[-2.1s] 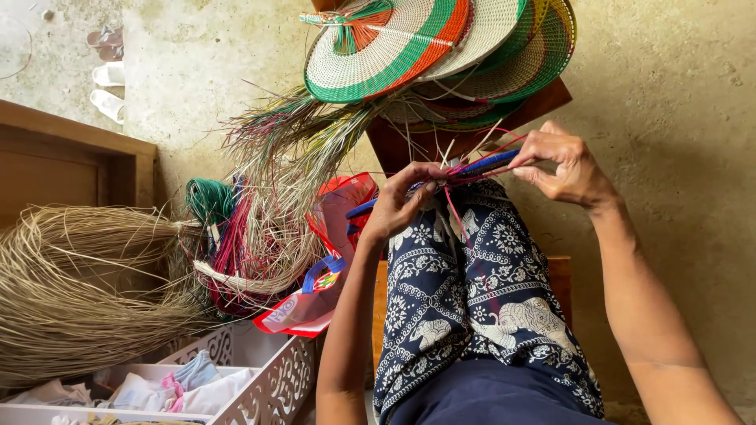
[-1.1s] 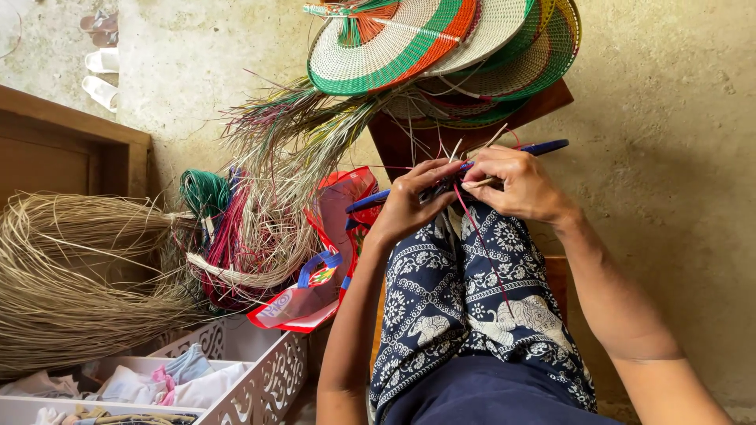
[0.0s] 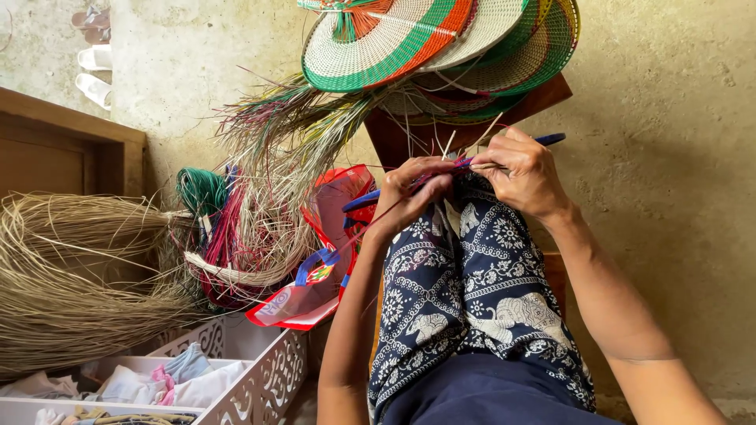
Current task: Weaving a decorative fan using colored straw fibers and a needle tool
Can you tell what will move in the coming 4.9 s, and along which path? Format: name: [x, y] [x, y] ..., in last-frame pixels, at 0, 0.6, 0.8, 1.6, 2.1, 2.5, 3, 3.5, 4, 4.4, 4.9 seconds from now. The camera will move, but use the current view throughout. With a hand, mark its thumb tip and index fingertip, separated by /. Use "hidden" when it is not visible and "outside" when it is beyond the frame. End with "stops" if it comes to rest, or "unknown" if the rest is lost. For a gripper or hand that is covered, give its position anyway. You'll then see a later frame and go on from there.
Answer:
blue-rimmed woven straw fan: [454, 169] [449, 171] [447, 168] [447, 169] [449, 173] [454, 172] [468, 174] stops
small wooden needle tool: [484, 166] [486, 166] [491, 168] [477, 143] hidden hidden hidden hidden hidden hidden hidden
left hand: [449, 181]/[454, 167] [450, 185]/[453, 162] [449, 184]/[450, 161] [446, 173]/[460, 158] [455, 177]/[469, 163] [473, 167]/[482, 155] [476, 174]/[485, 162] [473, 176]/[482, 164] [474, 182]/[481, 164] stops
right hand: [470, 163]/[474, 168] [469, 157]/[460, 155] [472, 158]/[463, 154] [457, 140]/[452, 140] [450, 122]/[451, 121] [512, 203]/[512, 209] [476, 182]/[470, 190] [472, 188]/[471, 191] [471, 193]/[472, 206] [462, 188]/[464, 189] [478, 183]/[479, 185]

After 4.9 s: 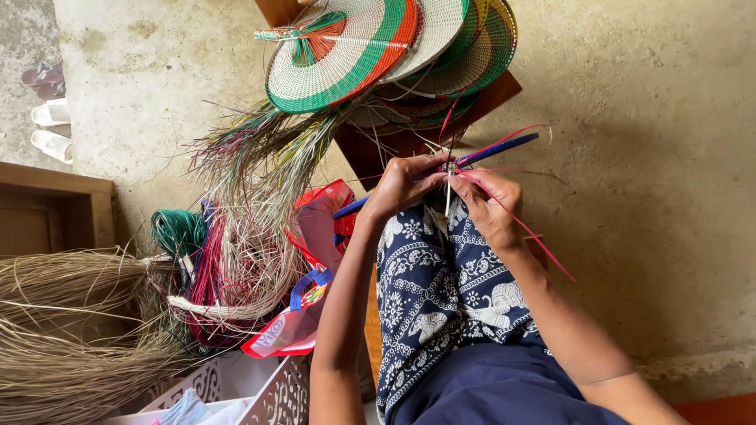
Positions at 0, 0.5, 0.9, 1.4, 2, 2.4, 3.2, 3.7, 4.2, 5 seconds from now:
blue-rimmed woven straw fan: [442, 171] [439, 166] [437, 167] [437, 165] [436, 166] [437, 166] [437, 169] [435, 172] [430, 179] [426, 184]
small wooden needle tool: hidden hidden hidden hidden hidden hidden [378, 285] [431, 234] [473, 194] [470, 192]
left hand: [445, 183]/[447, 162] [445, 179]/[446, 158] [444, 177]/[443, 157] [444, 172]/[442, 146] [439, 167]/[446, 162] [440, 162]/[441, 159] [454, 159]/[447, 160] [458, 158]/[451, 159] [459, 160]/[449, 166] [441, 184]/[441, 178]
right hand: [449, 178]/[450, 180] [449, 186]/[446, 184] [454, 181]/[448, 176] [456, 177]/[448, 174] [471, 188]/[466, 205] [461, 171]/[461, 151] [364, 267]/[341, 266] [466, 177]/[457, 167] [462, 178]/[450, 173] [459, 177]/[450, 176]

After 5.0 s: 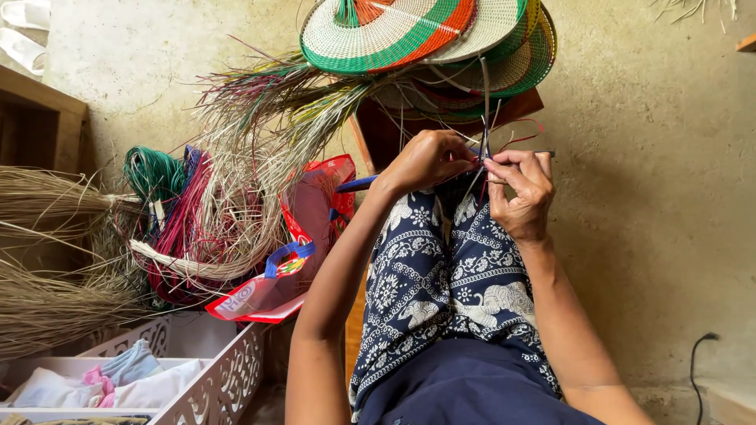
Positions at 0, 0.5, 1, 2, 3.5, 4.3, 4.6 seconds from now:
blue-rimmed woven straw fan: [454, 166] [452, 166] [458, 164] [463, 163] [465, 160] [471, 161] [474, 162]
right hand: [490, 166]/[481, 163] [489, 166]/[480, 164] [478, 172]/[491, 152] [496, 158]/[501, 163] [502, 162]/[503, 180] [479, 160]/[478, 168] [472, 187]/[470, 192]

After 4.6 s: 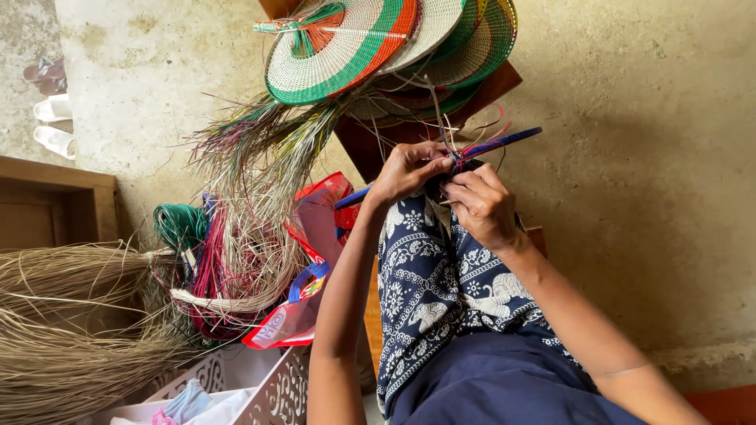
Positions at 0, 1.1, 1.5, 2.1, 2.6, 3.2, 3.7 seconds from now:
blue-rimmed woven straw fan: [443, 163] [442, 158] [442, 156] [424, 169] stops

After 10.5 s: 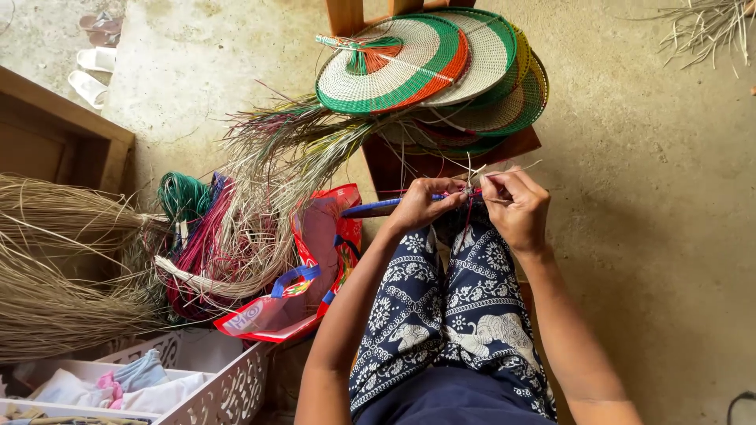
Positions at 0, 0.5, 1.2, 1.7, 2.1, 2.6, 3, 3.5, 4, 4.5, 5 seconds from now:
small wooden needle tool: [499, 201] hidden hidden hidden [496, 192] [498, 187] [494, 195] [489, 198] [484, 229] [486, 226] [489, 222]
left hand: [464, 198]/[457, 203] [461, 196]/[465, 189] [464, 194]/[459, 200] stops
right hand: [482, 176]/[483, 180] [569, 314]/[577, 330] [595, 344]/[641, 331] [484, 151]/[485, 150] [464, 202]/[465, 166] [469, 190]/[469, 167] [469, 189]/[472, 187] [463, 179]/[470, 184] [465, 204]/[466, 209] [468, 205]/[465, 208] [471, 201]/[477, 194]

